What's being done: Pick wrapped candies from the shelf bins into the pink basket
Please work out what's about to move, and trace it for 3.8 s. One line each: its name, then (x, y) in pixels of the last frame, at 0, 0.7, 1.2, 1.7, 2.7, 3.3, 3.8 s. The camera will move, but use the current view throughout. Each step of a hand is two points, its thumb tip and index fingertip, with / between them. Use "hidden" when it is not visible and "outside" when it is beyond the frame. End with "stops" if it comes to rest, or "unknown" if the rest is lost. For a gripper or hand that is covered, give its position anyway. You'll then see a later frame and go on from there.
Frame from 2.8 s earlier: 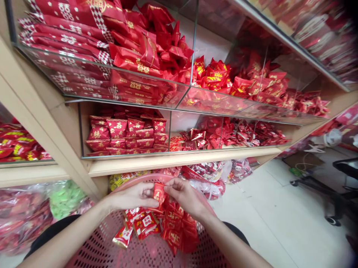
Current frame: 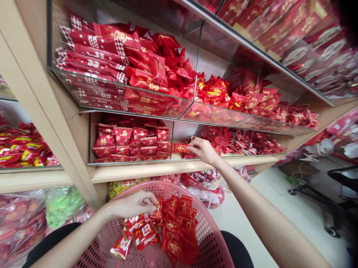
pink perforated plastic basket: (156, 242) (156, 242) (163, 242) (164, 243) (168, 239) (160, 237) (163, 230)
left hand: (158, 209)/(157, 208) (159, 224)/(166, 218) (164, 212)/(168, 201) (185, 198)/(177, 186) (177, 192)/(175, 181) (168, 206)/(171, 201) (164, 191)/(166, 178)
right hand: (188, 147)/(189, 150) (163, 222)/(160, 226) (191, 195)/(190, 188) (196, 195)/(193, 187) (200, 193)/(196, 187) (196, 193)/(194, 188) (196, 193)/(193, 189)

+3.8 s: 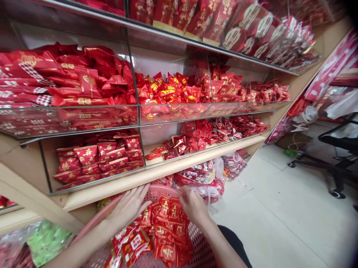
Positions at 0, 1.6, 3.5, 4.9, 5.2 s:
pink perforated plastic basket: (148, 244) (143, 241) (138, 252) (140, 252) (135, 256)
small red candy packet with gold lettering: hidden hidden (156, 150) (156, 190) (151, 206)
left hand: (149, 201)/(151, 187) (133, 198)/(133, 195) (133, 198)/(133, 192) (137, 201)/(140, 190) (135, 207)/(138, 211)
right hand: (181, 195)/(180, 191) (155, 145)/(157, 150) (174, 192)/(174, 193) (156, 199)/(155, 183) (153, 212)/(147, 200)

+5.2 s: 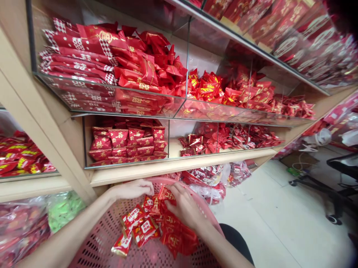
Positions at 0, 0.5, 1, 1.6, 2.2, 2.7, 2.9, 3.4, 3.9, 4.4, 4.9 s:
small red candy packet with gold lettering: (167, 195) (161, 193) (163, 192) (163, 192) (167, 185) (170, 190) (169, 191) (170, 193) (169, 194) (169, 191) (170, 185)
left hand: (153, 194)/(153, 198) (153, 199)/(147, 201) (155, 196)/(147, 199) (155, 196)/(149, 200) (161, 196)/(163, 197) (163, 205)/(169, 204) (163, 206)/(168, 206) (166, 189)/(161, 197) (167, 195)/(163, 198) (166, 187)/(166, 191) (169, 196)/(166, 189)
right hand: (169, 201)/(164, 189) (161, 198)/(161, 182) (167, 201)/(169, 207) (172, 202)/(172, 204) (172, 195)/(169, 187) (170, 200)/(169, 185) (169, 200)/(169, 188) (166, 199)/(170, 190) (166, 201)/(170, 196) (169, 197)/(168, 190) (175, 187)/(172, 190)

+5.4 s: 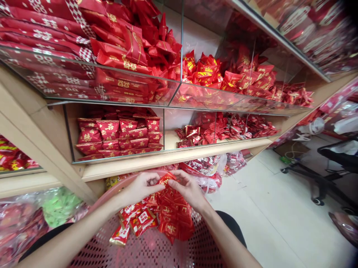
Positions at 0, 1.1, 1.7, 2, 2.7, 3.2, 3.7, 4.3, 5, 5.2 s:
small red candy packet with gold lettering: (166, 179) (169, 182) (169, 182) (169, 181) (172, 187) (172, 186) (173, 174) (170, 177) (182, 171) (186, 176)
left hand: (165, 186)/(161, 190) (162, 183)/(161, 185) (161, 180)/(160, 184) (162, 179)/(161, 185) (162, 186)/(164, 189) (162, 185)/(163, 189) (163, 176)/(161, 178) (167, 184)/(166, 184) (154, 178)/(151, 170) (153, 178)/(150, 170)
right hand: (171, 182)/(168, 176) (177, 176)/(176, 177) (177, 176)/(176, 177) (178, 176)/(177, 176) (170, 190)/(169, 183) (171, 188)/(169, 184) (175, 181)/(172, 174) (172, 183)/(170, 183) (188, 168)/(188, 174) (190, 175)/(192, 182)

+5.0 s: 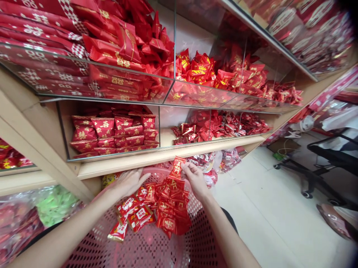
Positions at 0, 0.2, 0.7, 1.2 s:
small red candy packet with gold lettering: (178, 167) (182, 173) (187, 194) (188, 194)
right hand: (184, 165)/(183, 171) (185, 171)/(187, 178) (190, 188)/(192, 193) (192, 188)/(193, 187)

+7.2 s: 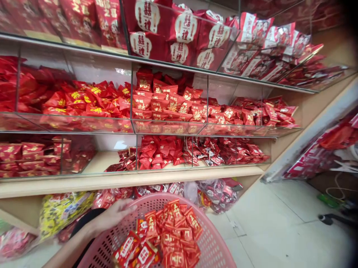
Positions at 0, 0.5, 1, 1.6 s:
pink perforated plastic basket: (159, 247) outside (109, 262) (115, 246)
left hand: (139, 207)/(141, 209) (117, 212)/(110, 219) (104, 205)/(107, 207) (106, 198)/(109, 201)

